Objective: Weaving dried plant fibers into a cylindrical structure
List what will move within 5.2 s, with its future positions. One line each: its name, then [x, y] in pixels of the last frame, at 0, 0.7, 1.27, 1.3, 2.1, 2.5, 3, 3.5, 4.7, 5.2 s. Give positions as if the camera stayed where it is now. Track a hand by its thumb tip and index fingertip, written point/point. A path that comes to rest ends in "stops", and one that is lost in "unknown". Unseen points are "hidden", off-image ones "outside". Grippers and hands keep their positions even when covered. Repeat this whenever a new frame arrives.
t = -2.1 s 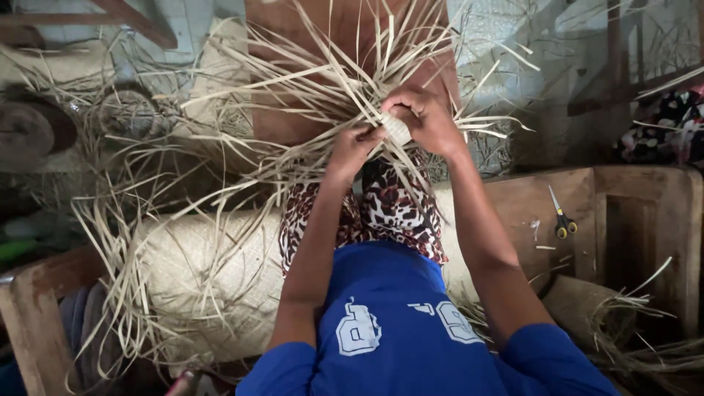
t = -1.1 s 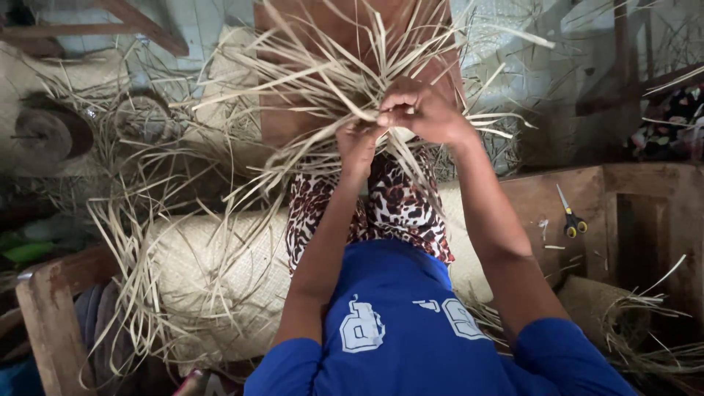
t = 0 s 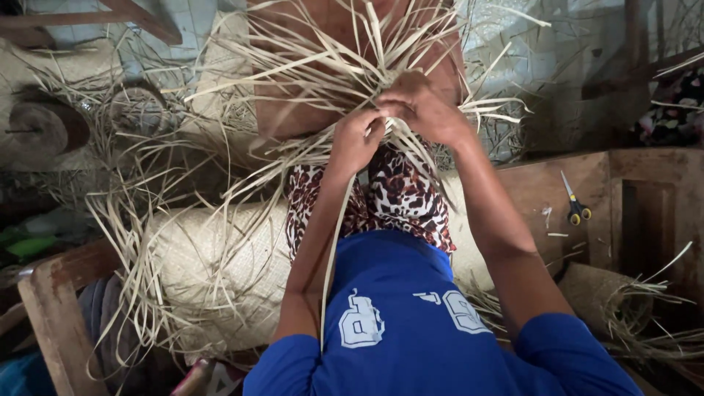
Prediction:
right hand: [385, 111]/[380, 111] [400, 121]/[385, 119] [383, 64]/[373, 62] [384, 69]/[377, 72] [389, 99]/[383, 104] [399, 126]/[396, 117] [555, 72]/[489, 100] [402, 97]/[392, 98] [389, 139]/[412, 141] [399, 123]/[399, 129]

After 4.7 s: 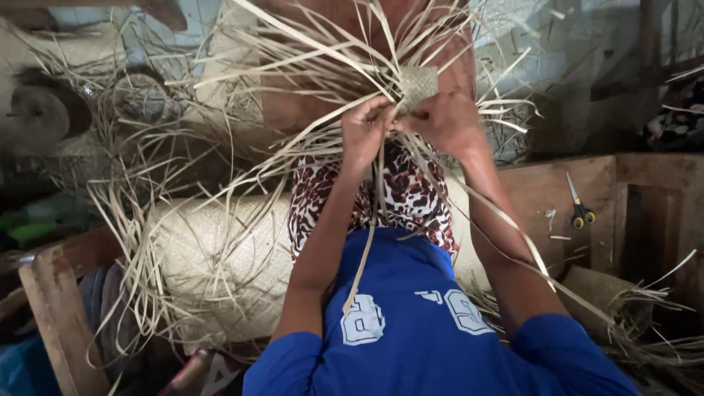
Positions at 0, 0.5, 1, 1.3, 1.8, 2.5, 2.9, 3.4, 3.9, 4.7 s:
small woven fiber cylinder with loose strands: [414, 90] [418, 84] [421, 81] [417, 83] [418, 81] [414, 84] [415, 97] [409, 102] [413, 106] [420, 101]
left hand: [393, 107]/[392, 98] [384, 111]/[391, 108] [404, 106]/[400, 105] [394, 105]/[401, 100] [397, 109]/[402, 110] [397, 105]/[398, 114] [401, 112]/[405, 110] [394, 108]/[398, 98] [400, 111]/[403, 103] [408, 113]/[406, 120]
right hand: [399, 132]/[421, 135] [410, 116]/[409, 122] [411, 116]/[409, 115] [410, 112]/[406, 116] [412, 100]/[399, 104] [418, 97]/[402, 107] [393, 87]/[388, 92] [402, 89]/[386, 91] [399, 93]/[397, 96] [410, 109]/[402, 93]

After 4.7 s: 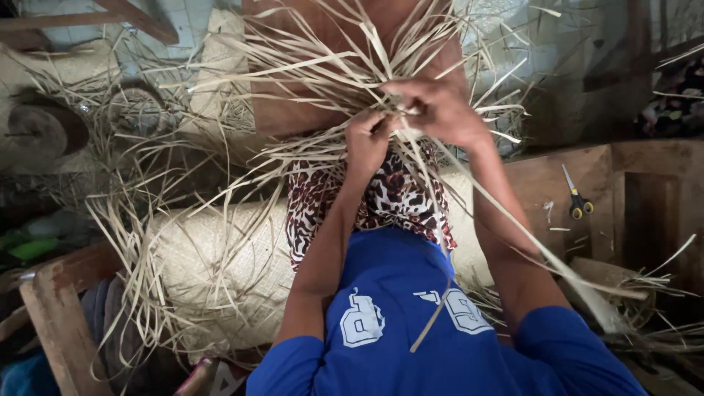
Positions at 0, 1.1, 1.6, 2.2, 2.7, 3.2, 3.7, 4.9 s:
left hand: [395, 116]/[394, 123] [398, 111]/[389, 109] [393, 113]/[385, 108] [390, 122]/[384, 132] [382, 120]/[383, 121] [385, 123]/[388, 123] [391, 127]/[395, 118] [391, 123]/[396, 119]
right hand: [395, 112]/[386, 97] [395, 107]/[386, 103] [404, 140]/[397, 143] [409, 131]/[411, 130] [410, 126]/[410, 127] [423, 105]/[418, 100] [394, 114]/[409, 121] [401, 129]/[404, 124]

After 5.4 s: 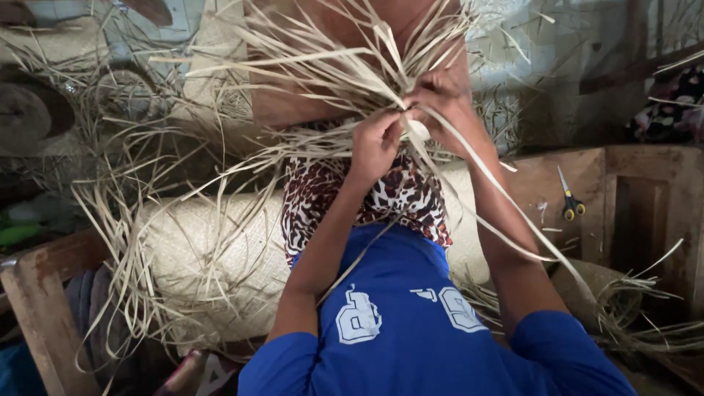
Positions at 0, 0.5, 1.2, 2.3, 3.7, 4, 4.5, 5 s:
small woven fiber cylinder with loose strands: [416, 112] [421, 115] [422, 117] [418, 109] [424, 121] stops
left hand: [401, 121]/[403, 123] [412, 123]/[407, 123] [403, 120]/[399, 109] [400, 113]/[402, 120] [415, 128]/[403, 120] [418, 118]/[404, 113] [411, 121]/[400, 115] [403, 123]/[401, 133]
right hand: [407, 118]/[405, 106] [410, 112]/[405, 113] [410, 108]/[407, 107] [411, 147]/[417, 140] [417, 112]/[407, 105] [416, 117]/[410, 114] [462, 133]/[449, 127] [423, 127]/[420, 107]

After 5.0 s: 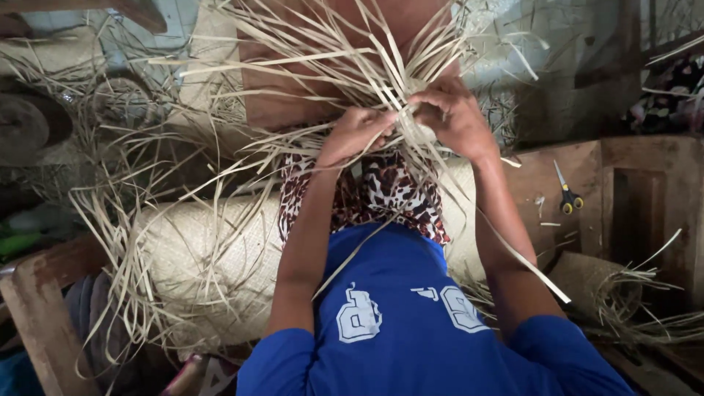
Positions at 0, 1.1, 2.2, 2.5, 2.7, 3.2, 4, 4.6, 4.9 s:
left hand: [394, 117]/[394, 128] [397, 128]/[399, 115] [405, 120]/[408, 115] [405, 122]/[407, 117] [394, 117]/[403, 112] [400, 115]/[400, 107] [399, 114]/[405, 110] [397, 111]/[395, 106] [374, 70]/[366, 63]
right hand: [415, 121]/[410, 101] [396, 99]/[392, 103] [402, 105]/[398, 96] [407, 114]/[408, 104] [404, 122]/[410, 115] [405, 112]/[401, 110] [420, 125]/[409, 126] [412, 155]/[403, 137] [399, 160]/[395, 156]

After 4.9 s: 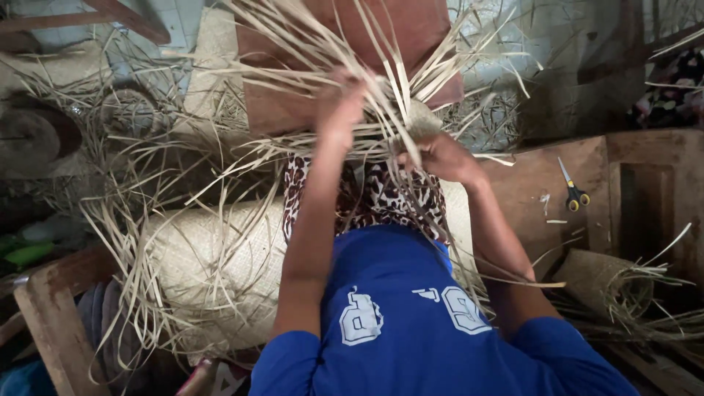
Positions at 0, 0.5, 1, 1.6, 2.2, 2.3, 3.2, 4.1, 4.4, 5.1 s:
small woven fiber cylinder with loose strands: [418, 125] [424, 122] [421, 109] [400, 110] [402, 110] [403, 114] [396, 116] [405, 123] stops
left hand: [371, 72]/[363, 66] [401, 132]/[396, 128] [402, 107]/[396, 103] [386, 103]/[376, 94] [382, 92]/[375, 109] [379, 88]/[374, 114] [347, 148]/[348, 147] [385, 130]/[389, 125] [383, 134]/[392, 131] [391, 129]/[392, 125]
right hand: [399, 161]/[395, 157] [405, 158]/[405, 160] [393, 141]/[390, 135] [395, 93]/[382, 93] [394, 120]/[385, 112] [393, 100]/[386, 93] [393, 112]/[390, 96] [391, 112]/[389, 111] [388, 125]/[392, 124] [387, 123]/[396, 117]

